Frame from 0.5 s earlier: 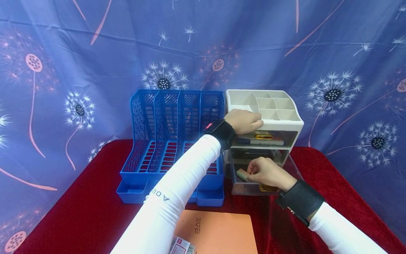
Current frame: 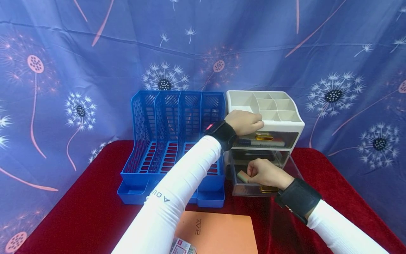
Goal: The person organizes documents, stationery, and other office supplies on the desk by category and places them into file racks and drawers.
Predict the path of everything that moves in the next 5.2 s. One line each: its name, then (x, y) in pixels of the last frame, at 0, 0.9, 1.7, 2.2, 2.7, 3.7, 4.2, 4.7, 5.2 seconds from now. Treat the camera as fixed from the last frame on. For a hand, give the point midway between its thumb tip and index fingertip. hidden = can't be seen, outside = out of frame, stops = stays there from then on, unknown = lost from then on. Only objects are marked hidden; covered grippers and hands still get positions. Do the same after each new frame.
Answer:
translucent drawer with gold handle: (264, 182) (264, 182) (268, 182) (268, 181) (267, 181) (263, 171) (260, 165) (258, 160) (257, 156)
right hand: (253, 181) (257, 179) (272, 200) (275, 201) (277, 196) (270, 179) (267, 172) (265, 163) (263, 158)

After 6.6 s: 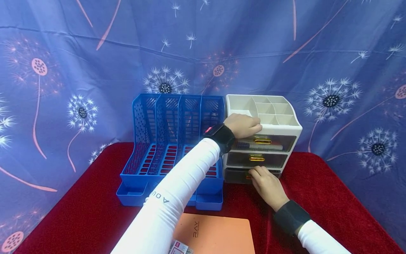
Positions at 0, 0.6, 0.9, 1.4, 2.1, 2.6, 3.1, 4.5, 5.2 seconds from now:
translucent divided drawer with gold handle: (252, 176) (253, 177) (252, 176) (253, 178) (255, 184) (257, 188) (257, 191) (259, 197) (259, 197)
right hand: (256, 177) (255, 179) (255, 178) (255, 181) (257, 190) (259, 197) (261, 202) (264, 212) (246, 215)

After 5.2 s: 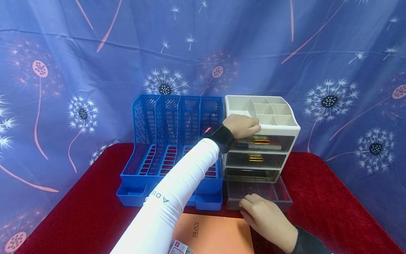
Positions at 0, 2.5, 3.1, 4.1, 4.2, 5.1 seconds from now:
small clear box of clips with a red and white label: (180, 249) hidden (196, 239) (238, 189) (242, 184) (253, 178)

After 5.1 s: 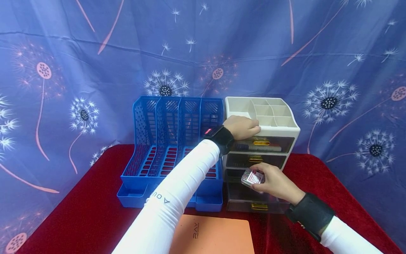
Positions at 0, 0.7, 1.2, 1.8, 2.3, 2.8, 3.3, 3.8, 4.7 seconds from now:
small clear box of clips with a red and white label: (252, 179) (248, 186) (247, 188) (244, 189) (244, 189) (246, 190) (248, 192) (248, 186) (248, 186)
right hand: (256, 180) (254, 188) (254, 191) (253, 192) (252, 194) (252, 193) (258, 192) (260, 208) (259, 211)

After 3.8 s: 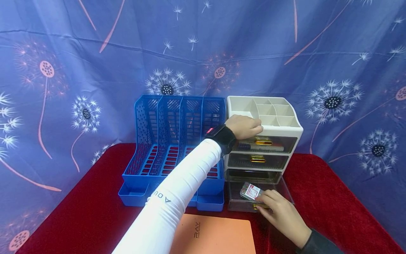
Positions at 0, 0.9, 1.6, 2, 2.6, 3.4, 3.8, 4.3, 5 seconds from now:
translucent divided drawer with gold handle: (259, 199) (259, 198) (259, 198) (260, 198) (259, 193) (257, 186) (255, 182) (255, 179) (254, 176)
right hand: (262, 208) (261, 212) (263, 211) (263, 210) (261, 202) (259, 191) (257, 187) (256, 183) (256, 179)

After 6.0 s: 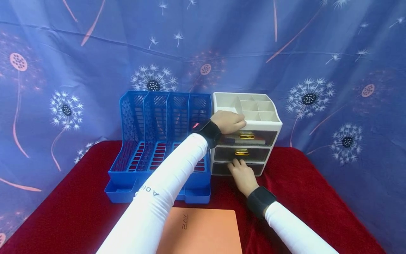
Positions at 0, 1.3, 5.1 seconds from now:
orange folder: (193, 234) (193, 234) (195, 164)
left hand: (245, 123) (204, 138) (109, 196)

